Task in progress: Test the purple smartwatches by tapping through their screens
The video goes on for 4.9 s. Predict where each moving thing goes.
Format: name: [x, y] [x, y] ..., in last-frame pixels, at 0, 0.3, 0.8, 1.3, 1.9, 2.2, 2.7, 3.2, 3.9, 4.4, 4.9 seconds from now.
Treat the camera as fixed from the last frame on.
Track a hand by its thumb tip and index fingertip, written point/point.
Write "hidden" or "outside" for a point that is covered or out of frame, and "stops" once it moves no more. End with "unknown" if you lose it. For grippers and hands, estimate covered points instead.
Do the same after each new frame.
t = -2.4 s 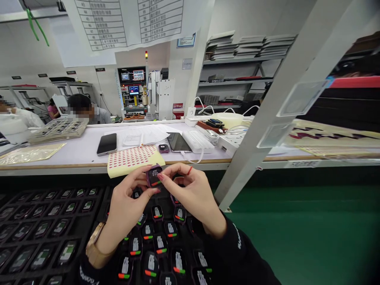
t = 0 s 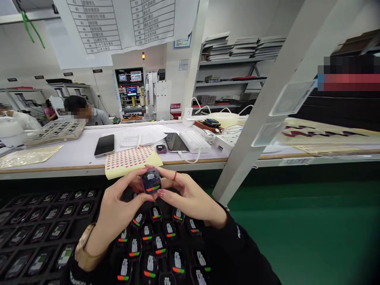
purple smartwatch: [151, 181] [151, 181] [151, 181] [151, 179] [154, 192] [158, 193] [156, 196] [156, 196] [156, 196] [153, 194] [154, 193]
black foam tray of purple smartwatches: [158, 237] [158, 237] [158, 237] [158, 237] [158, 237] [158, 237] [158, 237] [158, 237] [158, 237] [157, 229] [158, 222]
left hand: [151, 191]/[148, 169] [151, 192]/[148, 170] [150, 190]/[147, 170] [150, 189]/[147, 167] [119, 175]/[121, 157] [114, 175]/[121, 163] [78, 202]/[92, 185] outside outside outside/[58, 273] outside/[72, 267]
right hand: [159, 192]/[144, 168] [158, 193]/[145, 166] [154, 183]/[143, 167] [153, 200]/[146, 165] [155, 199]/[148, 189] [156, 201]/[153, 191] unknown

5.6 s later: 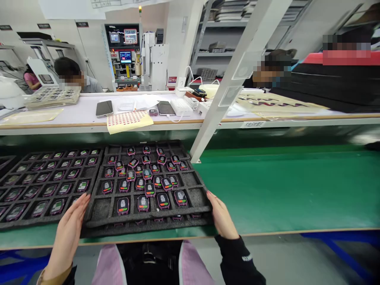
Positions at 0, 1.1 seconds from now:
left hand: [86, 203]/[87, 194] [79, 195]/[85, 185]
right hand: [205, 192]/[204, 190] [213, 173]/[207, 165]

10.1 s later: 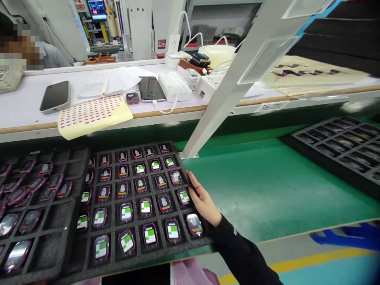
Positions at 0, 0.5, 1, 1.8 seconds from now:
right hand: [189, 185]/[188, 169] [195, 193]/[194, 176] [144, 188]/[136, 171] [105, 188]/[91, 170]

